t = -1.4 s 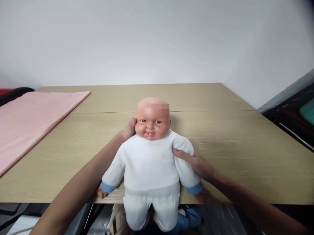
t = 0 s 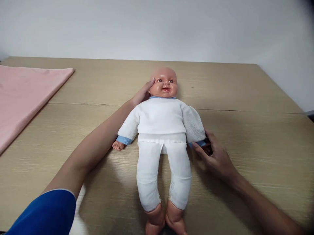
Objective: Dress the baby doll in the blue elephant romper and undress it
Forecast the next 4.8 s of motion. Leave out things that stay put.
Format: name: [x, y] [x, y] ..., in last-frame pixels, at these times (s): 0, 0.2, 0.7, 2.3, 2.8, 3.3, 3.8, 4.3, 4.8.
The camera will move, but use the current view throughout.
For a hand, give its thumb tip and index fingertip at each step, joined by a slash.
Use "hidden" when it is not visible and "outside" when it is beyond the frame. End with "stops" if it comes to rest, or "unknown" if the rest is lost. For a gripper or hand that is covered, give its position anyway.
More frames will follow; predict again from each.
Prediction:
left hand: [154, 77]/[165, 80] [155, 77]/[167, 81] [155, 78]/[166, 81] [156, 87]/[156, 88] outside [166, 198]/[161, 190] outside/[163, 220] unknown
right hand: [193, 142]/[196, 128] [193, 142]/[196, 129] [193, 143]/[196, 129] [197, 140]/[210, 121] [183, 233]/[181, 217] outside outside unknown

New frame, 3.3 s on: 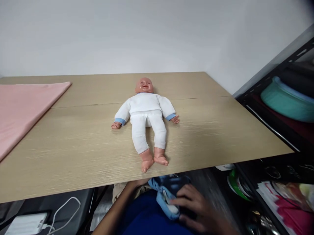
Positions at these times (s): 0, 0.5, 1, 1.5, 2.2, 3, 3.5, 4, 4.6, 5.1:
blue elephant romper: [167, 191] [168, 191] [188, 193] [165, 136] [148, 141] [149, 146] [149, 141] [148, 145] [147, 167] [147, 165]
left hand: [159, 169]/[154, 167] [157, 187]/[158, 181] [150, 230]/[152, 176] [147, 124]/[144, 125] [155, 143]/[154, 133] [133, 158]/[141, 148] [146, 163]/[145, 153] [138, 139]/[140, 140] [140, 169]/[139, 159] [139, 169]/[141, 152]
right hand: [180, 212]/[171, 199] [182, 186]/[178, 182] [195, 182]/[192, 186] [176, 109]/[177, 112] [160, 134]/[163, 130] [147, 127]/[136, 128] [148, 141]/[144, 139] [151, 135]/[147, 133] [154, 162]/[146, 147] [157, 166]/[141, 142]

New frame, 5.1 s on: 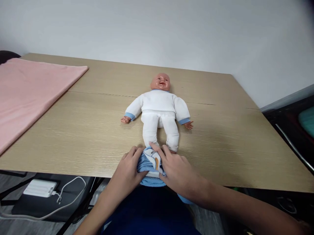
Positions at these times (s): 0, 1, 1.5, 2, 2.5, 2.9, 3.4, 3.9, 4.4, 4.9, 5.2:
blue elephant romper: [151, 167] [161, 151] [159, 150] [166, 152] [171, 155] [168, 157] [173, 156] [173, 150] [173, 147] [174, 157] [175, 158]
left hand: [142, 169]/[147, 152] [142, 145]/[142, 141] [136, 139]/[134, 140] [158, 147]/[157, 122] [168, 145]/[167, 140] [170, 150]/[175, 143] [168, 164]/[173, 154] [173, 167]/[176, 155] [174, 151]/[172, 150] [165, 157]/[171, 142] [168, 156]/[175, 144]
right hand: [161, 171]/[149, 143] [158, 151]/[155, 144] [175, 145]/[181, 144] [173, 146]/[178, 139] [188, 164]/[182, 153] [182, 174]/[182, 164] [188, 180]/[180, 167] [175, 173]/[169, 147] [181, 153]/[181, 151] [180, 164]/[182, 155] [180, 169]/[180, 156]

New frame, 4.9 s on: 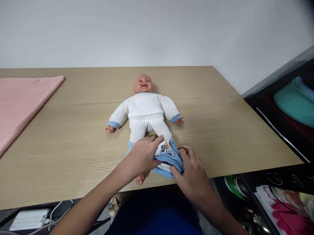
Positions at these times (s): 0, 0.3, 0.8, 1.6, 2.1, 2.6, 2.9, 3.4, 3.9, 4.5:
blue elephant romper: [167, 158] [168, 159] [162, 155] [158, 146] [151, 144] [148, 129] [151, 128] [151, 129] [154, 130] [151, 128]
left hand: [158, 160]/[163, 143] [160, 158]/[166, 144] [156, 157]/[159, 149] [162, 155]/[154, 144] [130, 142]/[129, 139] [134, 111]/[131, 115] [136, 108]/[132, 111] [131, 123]/[132, 119] [135, 117]/[137, 117] [134, 110]/[131, 113]
right hand: [174, 164]/[174, 155] [174, 169]/[173, 155] [166, 165]/[171, 156] [170, 152]/[167, 142] [165, 128]/[166, 129] [158, 111]/[164, 114] [160, 105]/[163, 109] [166, 118]/[165, 117] [168, 109]/[164, 110] [161, 109]/[166, 112]

